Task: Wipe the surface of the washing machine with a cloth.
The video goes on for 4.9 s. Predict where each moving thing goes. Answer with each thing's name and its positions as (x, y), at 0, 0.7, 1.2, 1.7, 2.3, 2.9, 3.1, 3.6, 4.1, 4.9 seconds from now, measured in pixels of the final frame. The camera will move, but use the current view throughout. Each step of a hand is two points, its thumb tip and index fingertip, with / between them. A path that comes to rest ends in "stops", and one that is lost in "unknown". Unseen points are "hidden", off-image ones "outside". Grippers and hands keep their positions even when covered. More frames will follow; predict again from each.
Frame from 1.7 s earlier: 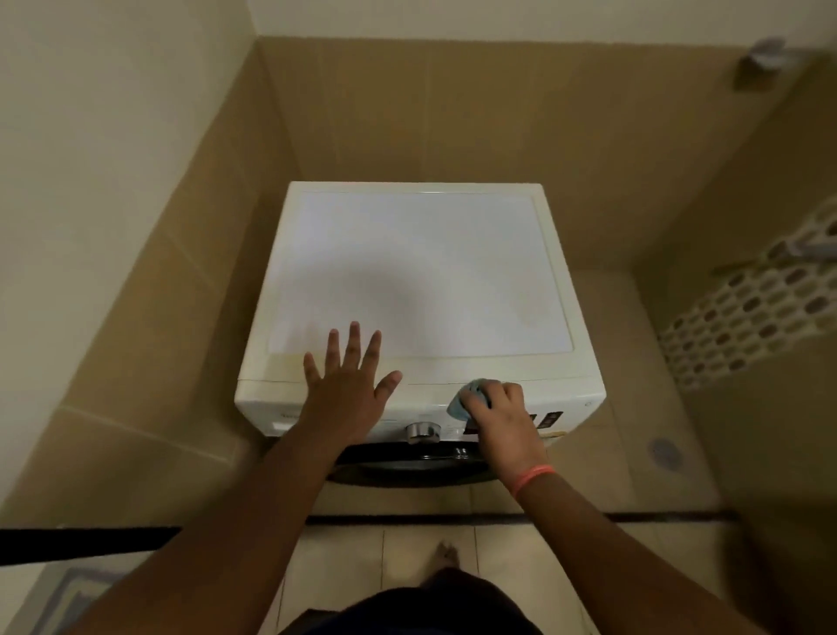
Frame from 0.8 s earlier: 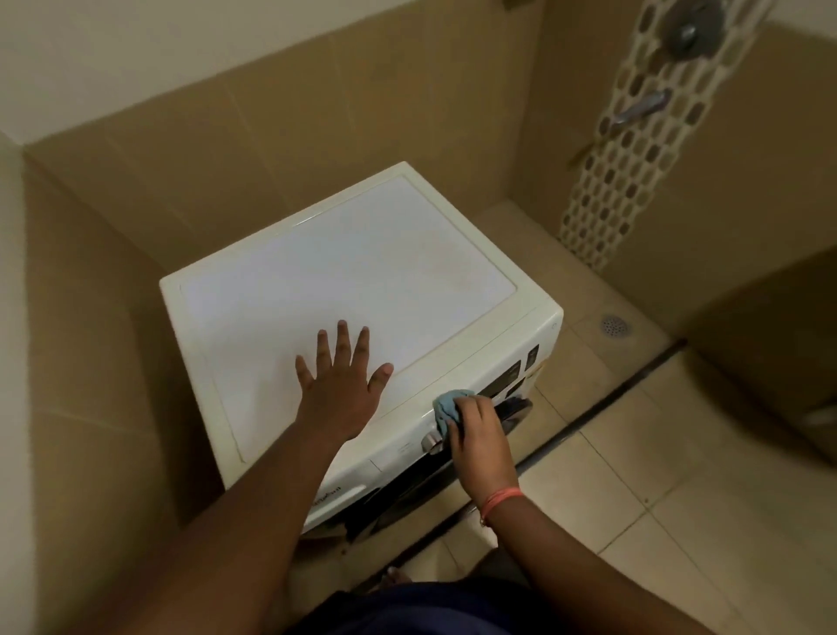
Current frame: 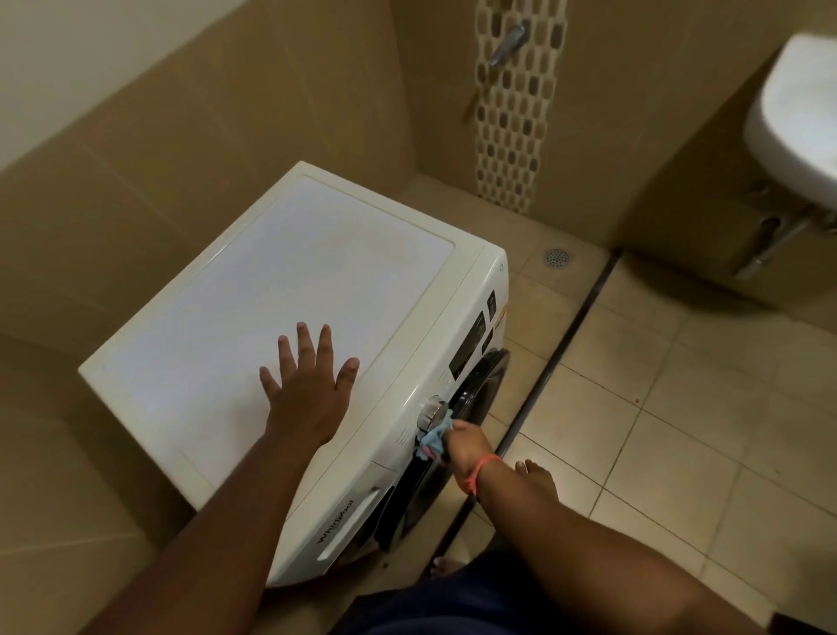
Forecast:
light blue cloth: (435, 436) (445, 346) (470, 294) (487, 252) (497, 247) (508, 278) (511, 284) (507, 269) (488, 333) (447, 347)
left hand: (352, 362)/(323, 328) (355, 356)/(323, 324) (377, 324)/(340, 296) (415, 286)/(374, 267) (413, 283)/(368, 272) (409, 285)/(368, 270) (411, 275)/(369, 260) (420, 278)/(378, 263) (429, 284)/(387, 266) (359, 352)/(327, 322)
right hand: (437, 442)/(428, 437) (447, 337)/(452, 336) (477, 296)/(479, 284) (498, 251)/(492, 243) (498, 244)/(492, 253) (507, 273)/(505, 284) (512, 281)/(503, 290) (515, 266)/(511, 269) (486, 335)/(490, 325) (454, 347)/(464, 341)

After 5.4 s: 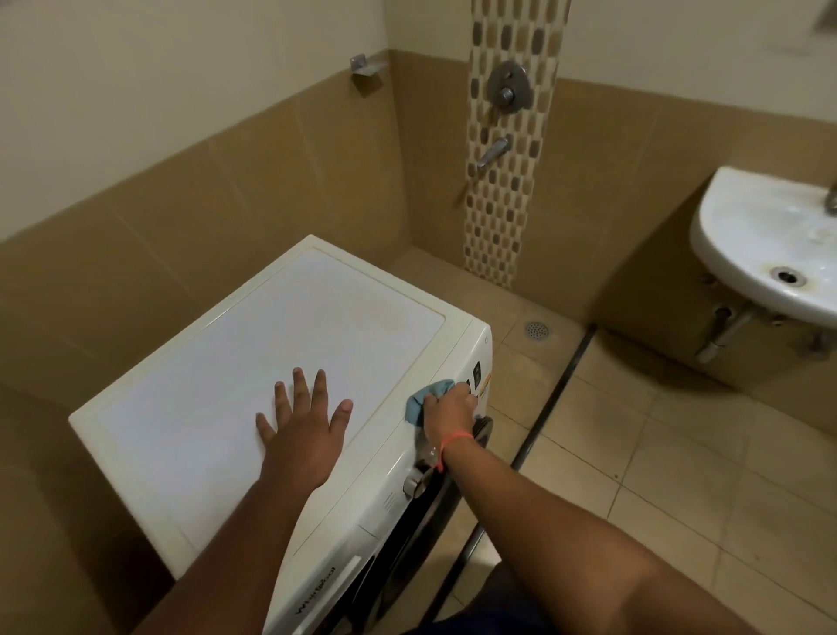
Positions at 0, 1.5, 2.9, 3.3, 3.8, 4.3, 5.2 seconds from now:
light blue cloth: (428, 399) (500, 360) (761, 309) outside outside outside outside
left hand: (345, 404)/(317, 371) (401, 327)/(367, 313) (719, 278)/(726, 282) outside outside outside outside
right hand: (430, 397)/(450, 395) (496, 348)/(495, 357) (777, 290)/(790, 296) outside outside outside outside

